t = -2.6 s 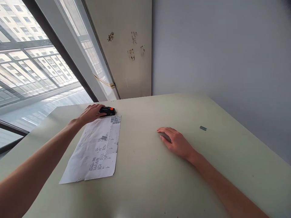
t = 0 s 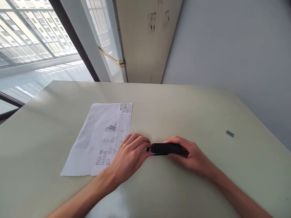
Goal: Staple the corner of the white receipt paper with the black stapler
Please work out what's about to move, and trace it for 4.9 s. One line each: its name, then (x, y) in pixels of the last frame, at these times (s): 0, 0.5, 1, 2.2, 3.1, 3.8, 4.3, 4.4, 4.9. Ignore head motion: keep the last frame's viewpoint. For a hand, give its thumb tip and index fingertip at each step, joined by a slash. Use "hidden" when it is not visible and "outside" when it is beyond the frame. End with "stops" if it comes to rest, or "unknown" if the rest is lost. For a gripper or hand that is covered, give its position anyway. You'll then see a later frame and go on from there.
black stapler with red button: (168, 150) (172, 143) (172, 143) (172, 143) (172, 143) (171, 143) (171, 143) (172, 143) (174, 152)
small silver strip of staples: (112, 127) hidden hidden (136, 137) (144, 143) (144, 142) (145, 143) (145, 143) (149, 159)
left hand: (152, 151)/(152, 150) (132, 141)/(135, 133) (113, 131)/(114, 130) (137, 139)/(138, 135) (145, 144)/(146, 141) (146, 143)/(146, 141) (147, 144)/(146, 142) (146, 147)/(146, 141) (147, 164)/(150, 160)
right hand: (168, 154)/(164, 147) (174, 147)/(170, 140) (174, 147)/(170, 141) (174, 147)/(170, 141) (174, 147)/(170, 141) (174, 147)/(170, 141) (174, 147)/(170, 141) (174, 147)/(170, 141) (173, 155)/(171, 149)

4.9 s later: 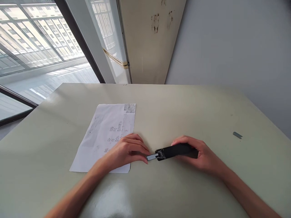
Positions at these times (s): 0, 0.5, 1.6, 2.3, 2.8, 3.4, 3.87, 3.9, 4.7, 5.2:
black stapler with red button: (176, 151) (170, 159) (174, 150) (177, 146) (180, 143) (182, 143) (176, 144) (176, 144) (169, 142) (171, 142)
white printed receipt paper: (107, 136) (107, 136) (111, 138) (115, 171) (130, 177) (148, 181) (149, 184) stops
left hand: (149, 163)/(153, 159) (157, 166)/(155, 149) (123, 107)/(121, 104) (140, 125)/(135, 126) (148, 130)/(142, 132) (154, 135)/(151, 128) (151, 161)/(153, 143) stops
right hand: (176, 155)/(173, 149) (169, 162)/(166, 155) (172, 155)/(170, 148) (175, 150)/(173, 143) (178, 147)/(176, 140) (179, 148)/(177, 140) (172, 129)/(167, 126) (170, 129)/(165, 125) (163, 129)/(160, 127) (164, 128)/(161, 127)

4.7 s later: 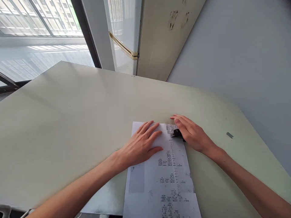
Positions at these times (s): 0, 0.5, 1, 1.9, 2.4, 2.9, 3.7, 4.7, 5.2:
black stapler with red button: (180, 133) (180, 134) (179, 134) (177, 133) (178, 132) (178, 133) (176, 133) (173, 133) (181, 131)
right hand: (177, 120)/(169, 120) (177, 120)/(170, 120) (176, 121)/(170, 121) (175, 121)/(169, 121) (178, 120)/(169, 121) (176, 120)/(169, 121) (176, 121)/(169, 121) (171, 123)/(167, 118) (180, 120)/(169, 121)

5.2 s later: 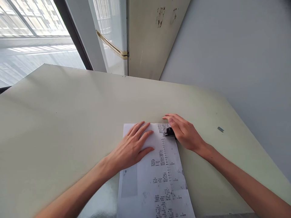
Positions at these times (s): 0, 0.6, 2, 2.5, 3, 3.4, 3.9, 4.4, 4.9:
black stapler with red button: (171, 132) (183, 131) (179, 118) (180, 117) (191, 116) (191, 116) (191, 116) (181, 115) (150, 110)
white printed receipt paper: (152, 170) (145, 165) (131, 152) (128, 150) (142, 156) (177, 152) (195, 138) (192, 134) (191, 132)
left hand: (153, 149)/(154, 134) (133, 125)/(128, 119) (120, 111)/(115, 110) (115, 107)/(110, 106) (130, 111)/(124, 110) (145, 101)/(143, 100) (162, 114)/(158, 106) (163, 119)/(161, 110) (137, 116)/(131, 109)
right hand: (171, 120)/(162, 122) (181, 134)/(177, 127) (178, 122)/(175, 115) (181, 122)/(181, 112) (180, 134)/(178, 140) (194, 120)/(189, 128) (201, 112)/(200, 106) (192, 115)/(189, 110) (191, 117)/(188, 110)

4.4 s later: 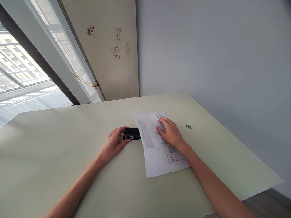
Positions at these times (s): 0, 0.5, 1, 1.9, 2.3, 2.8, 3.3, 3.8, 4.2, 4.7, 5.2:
black stapler with red button: (133, 134) (110, 136) (97, 128) (89, 120) (90, 120) (90, 120) (90, 120) (90, 122) (92, 126) (115, 148) (119, 153)
left hand: (130, 138)/(129, 130) (105, 143)/(101, 137) (94, 134)/(88, 132) (87, 126)/(79, 123) (84, 129)/(73, 126) (76, 134)/(69, 131) (78, 136)/(75, 133) (85, 129)/(78, 122) (89, 133)/(88, 132) (108, 156)/(107, 155) (113, 163)/(112, 157)
right hand: (158, 126)/(157, 122) (157, 128)/(155, 122) (153, 131)/(156, 122) (153, 131)/(156, 123) (155, 131)/(157, 123) (169, 123)/(167, 115) (189, 131)/(190, 124) (179, 132)/(177, 129) (159, 135)/(156, 134) (129, 142)/(127, 140) (129, 145)/(126, 144)

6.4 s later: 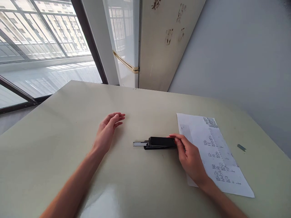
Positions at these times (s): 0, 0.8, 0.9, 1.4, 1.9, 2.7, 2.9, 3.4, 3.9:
black stapler with red button: (161, 143) (163, 150) (162, 151) (163, 153) (161, 156) (162, 154) (164, 146) (165, 144) (163, 126)
small silver strip of staples: (138, 144) (140, 136) (140, 135) (141, 130) (142, 136) hidden hidden hidden (132, 135)
left hand: (119, 114)/(122, 116) (126, 119)/(140, 121) (128, 122)/(140, 123) (133, 126)/(142, 123) (139, 131)/(143, 125) (137, 129)/(137, 128) (132, 125)/(141, 123) (143, 135)/(152, 131) (129, 127)/(135, 124)
right hand: (176, 140)/(169, 138) (168, 148)/(164, 151) (167, 148)/(161, 154) (166, 149)/(159, 156) (164, 152)/(157, 157) (167, 154)/(161, 150) (169, 149)/(167, 144) (168, 148)/(169, 143) (165, 130)/(166, 125)

